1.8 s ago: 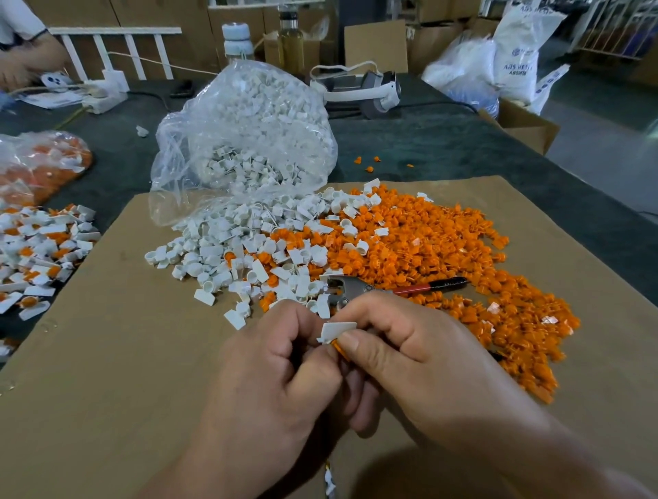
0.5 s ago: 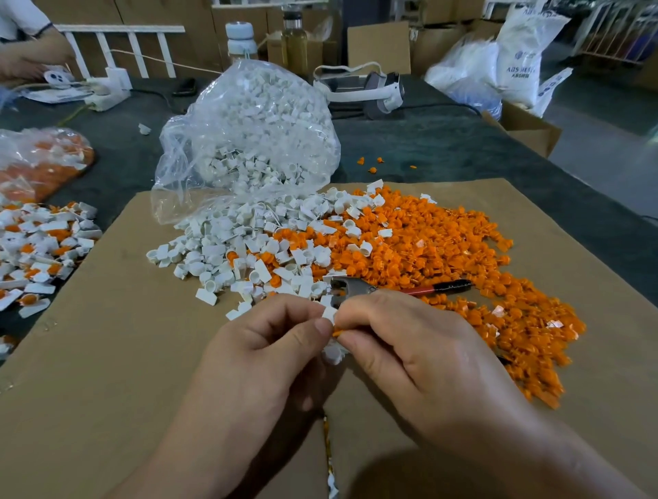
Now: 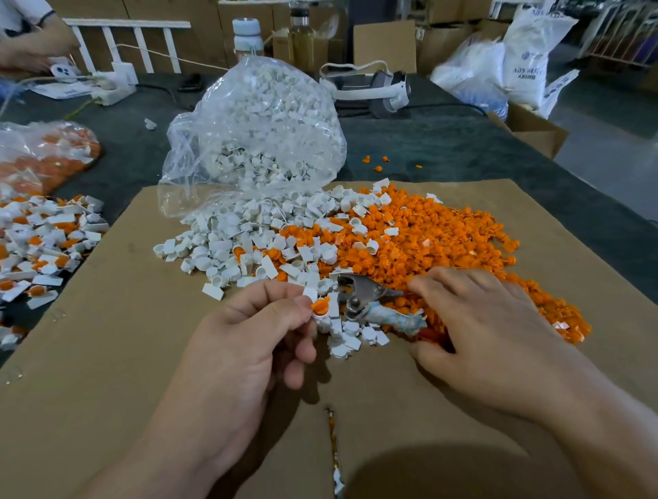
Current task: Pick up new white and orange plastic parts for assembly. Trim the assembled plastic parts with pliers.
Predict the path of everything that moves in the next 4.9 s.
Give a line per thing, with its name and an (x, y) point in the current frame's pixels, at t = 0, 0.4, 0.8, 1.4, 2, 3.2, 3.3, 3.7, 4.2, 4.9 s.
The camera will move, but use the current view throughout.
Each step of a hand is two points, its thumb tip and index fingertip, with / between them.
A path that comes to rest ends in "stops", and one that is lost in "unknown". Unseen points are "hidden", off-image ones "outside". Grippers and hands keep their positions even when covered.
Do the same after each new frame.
red-handled pliers with cloth wrap: (391, 309) (391, 296) (380, 307) (378, 324) (379, 329) (379, 325) (378, 327) (377, 331) (375, 335) (376, 339)
white and orange plastic assembly: (317, 302) (303, 297) (298, 295) (299, 301) (302, 307) (304, 304) (305, 306) (307, 307) (304, 305) (312, 304)
left hand: (320, 321)/(316, 315) (294, 302)/(299, 307) (283, 290)/(294, 292) (284, 297)/(296, 293) (291, 305)/(302, 295) (289, 304)/(300, 285) (293, 304)/(303, 287) (291, 306)/(305, 293) (288, 302)/(301, 289) (294, 306)/(311, 297)
right hand: (405, 334)/(401, 269) (408, 319)/(400, 288) (393, 338)/(391, 305) (401, 364)/(381, 314) (400, 365)/(378, 316) (401, 366)/(382, 316) (400, 367)/(381, 313) (395, 369)/(376, 321) (396, 366)/(382, 330) (383, 364)/(394, 353)

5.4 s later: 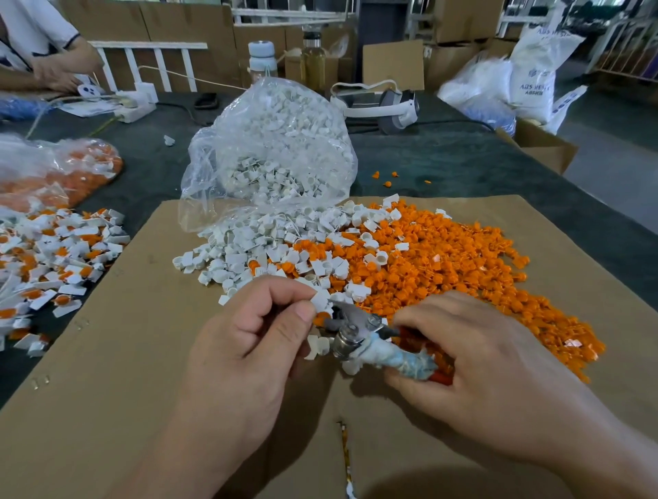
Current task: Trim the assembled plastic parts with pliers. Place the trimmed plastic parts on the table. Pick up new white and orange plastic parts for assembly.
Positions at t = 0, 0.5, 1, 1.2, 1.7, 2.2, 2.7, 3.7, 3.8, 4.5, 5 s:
red-handled pliers with cloth wrap: (389, 346) (388, 325) (398, 320) stops
white and orange plastic assembly: (320, 309) (325, 317) (357, 331) (355, 325) (371, 343) (365, 334) (366, 340) hidden hidden hidden hidden
white plastic part: hidden hidden hidden hidden hidden hidden hidden (345, 364) (353, 369) (353, 321) (348, 331)
left hand: (308, 307)/(319, 304) (309, 310)/(318, 327) (357, 309)/(351, 333) (343, 316)/(361, 327) (371, 351)/(368, 340) (365, 339)/(362, 341) (363, 334)/(364, 334) (300, 329)/(266, 322) (294, 333)/(273, 323) (359, 349)/(361, 327) (360, 358)/(347, 339)
right hand: (388, 376)/(391, 347) (391, 361)/(396, 302) (368, 335)/(368, 346) (370, 328)/(369, 342) (370, 340)/(382, 381) (375, 342)/(370, 346) (381, 340)/(366, 339) (328, 378)/(334, 337) (330, 374)/(341, 349) (367, 324)/(349, 329) (363, 335)/(350, 331)

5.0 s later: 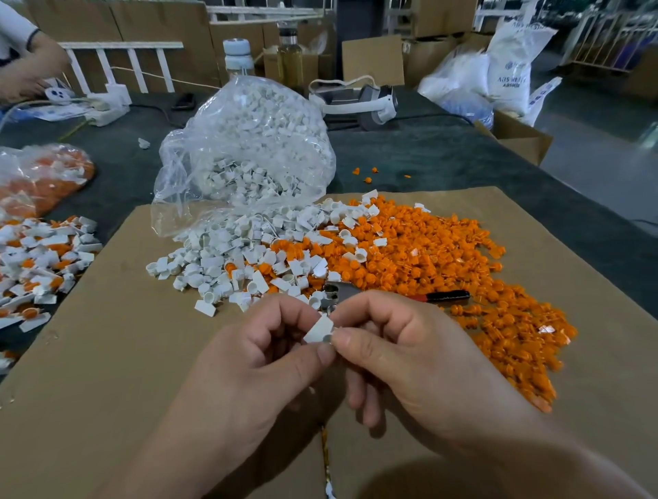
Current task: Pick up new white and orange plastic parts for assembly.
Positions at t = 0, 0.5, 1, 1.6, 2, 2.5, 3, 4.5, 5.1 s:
white plastic part: (321, 330) (297, 317) (305, 317) (308, 319) (308, 319) (308, 321) (308, 321) (313, 312) (328, 321)
orange plastic part: hidden hidden hidden hidden hidden hidden hidden (382, 310) (358, 305)
left hand: (332, 357)/(322, 338) (296, 323)/(292, 338) (301, 327)/(304, 336) (308, 325)/(307, 339) (308, 322)/(304, 340) (303, 325)/(305, 345) (305, 325)/(308, 345) (321, 329)/(306, 329) (329, 336)/(330, 314)
right hand: (336, 333)/(323, 330) (409, 313)/(434, 275) (427, 305)/(424, 314) (429, 310)/(419, 316) (417, 301)/(410, 303) (417, 312)/(423, 312) (421, 317)/(418, 309) (373, 304)/(374, 315) (367, 301)/(357, 313)

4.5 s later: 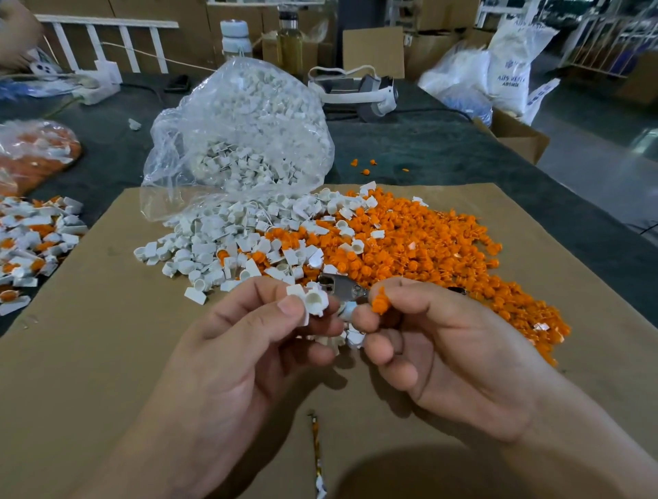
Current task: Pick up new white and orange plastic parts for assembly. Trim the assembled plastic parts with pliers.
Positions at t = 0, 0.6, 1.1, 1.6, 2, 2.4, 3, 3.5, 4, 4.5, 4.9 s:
red-handled pliers with cloth wrap: (358, 295) (358, 295) (358, 295) (358, 295) (358, 295) (358, 295) (358, 295) (369, 310) (384, 288) (356, 313) (359, 312)
white plastic part: (309, 301) (324, 311) (322, 316) (318, 326) (326, 335) (327, 336) (332, 341) (274, 293) (265, 286) (260, 280) (265, 285)
orange plastic part: (380, 302) (356, 296) (336, 319) (329, 332) (339, 345) (340, 349) (346, 354) (284, 295) (277, 290) (275, 285) (281, 290)
left hand: (318, 320)/(302, 319) (325, 327)/(327, 304) (326, 331)/(331, 310) (327, 341)/(323, 322) (339, 363)/(335, 338) (346, 355)/(339, 337) (343, 351)/(349, 346) (287, 315)/(288, 294) (289, 318)/(278, 290) (270, 297)/(272, 286) (274, 303)/(278, 291)
right hand: (372, 296)/(372, 307) (365, 292)/(355, 305) (341, 322)/(335, 328) (332, 339)/(328, 344) (341, 336)/(325, 336) (343, 341)/(327, 330) (347, 339)/(335, 339) (381, 342)/(384, 272) (404, 315)/(391, 285) (374, 349)/(361, 308) (380, 347)/(364, 301)

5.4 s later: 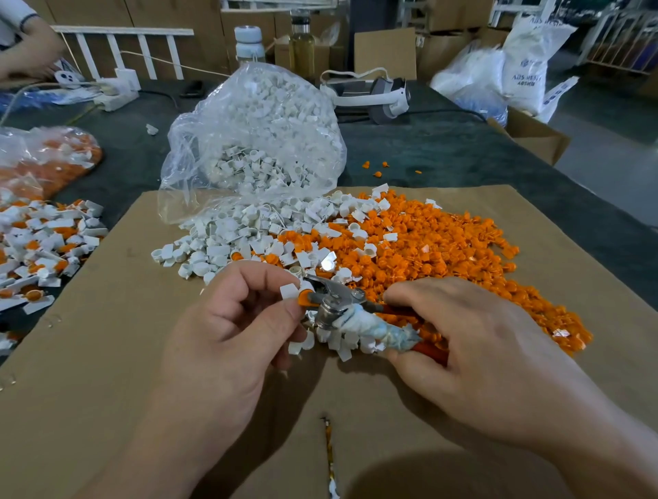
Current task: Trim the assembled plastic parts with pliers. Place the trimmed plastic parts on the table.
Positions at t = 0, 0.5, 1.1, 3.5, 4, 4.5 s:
red-handled pliers with cloth wrap: (372, 319) (387, 333) (378, 313) (384, 304) stops
white plastic part: (291, 292) (301, 298) (273, 289) (354, 339) hidden hidden
orange plastic part: (305, 298) (316, 306) (285, 294) hidden hidden hidden
left hand: (297, 304)/(302, 295) (304, 315)/(311, 302) (275, 301)/(280, 297) (357, 339)/(355, 376) unknown
right hand: (392, 353)/(377, 307) (383, 353)/(405, 354) (376, 338)/(392, 304) (348, 339)/(368, 375) (352, 331)/(371, 366) (336, 358)/(348, 357)

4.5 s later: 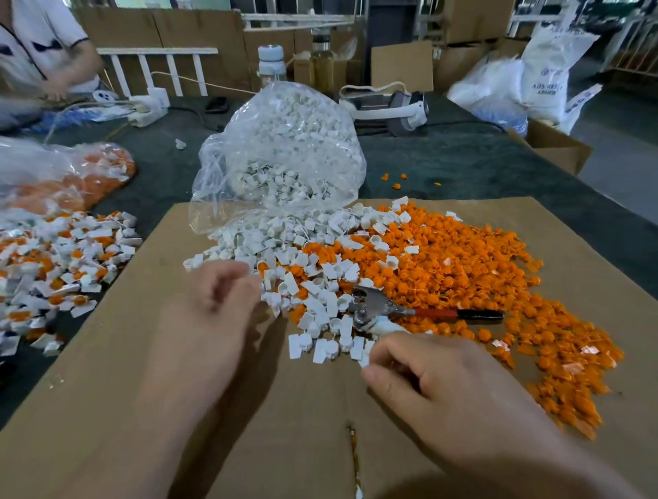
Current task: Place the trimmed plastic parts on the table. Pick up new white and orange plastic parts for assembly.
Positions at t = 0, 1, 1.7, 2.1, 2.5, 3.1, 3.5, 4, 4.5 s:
white plastic part: hidden (298, 301) (304, 309) (323, 327) (325, 317) (311, 324) (323, 321) (338, 317) (358, 321)
orange plastic part: hidden hidden hidden hidden (429, 311) (428, 308) (412, 315) (388, 325) (402, 321)
left hand: (258, 272)/(252, 277) (296, 291)/(306, 289) (326, 315)/(306, 301) (339, 343)/(326, 327) (327, 324)/(335, 297) (315, 348)/(334, 311) (342, 331)/(343, 317) (350, 335)/(345, 310) (369, 327)/(356, 311)
right hand: (364, 368)/(373, 368) (377, 357)/(374, 352) (424, 369)/(425, 366) (406, 366)/(381, 372) (426, 311)/(427, 296) (431, 311)/(408, 285) (399, 317)/(390, 329) (397, 327)/(384, 314) (405, 321)/(394, 316)

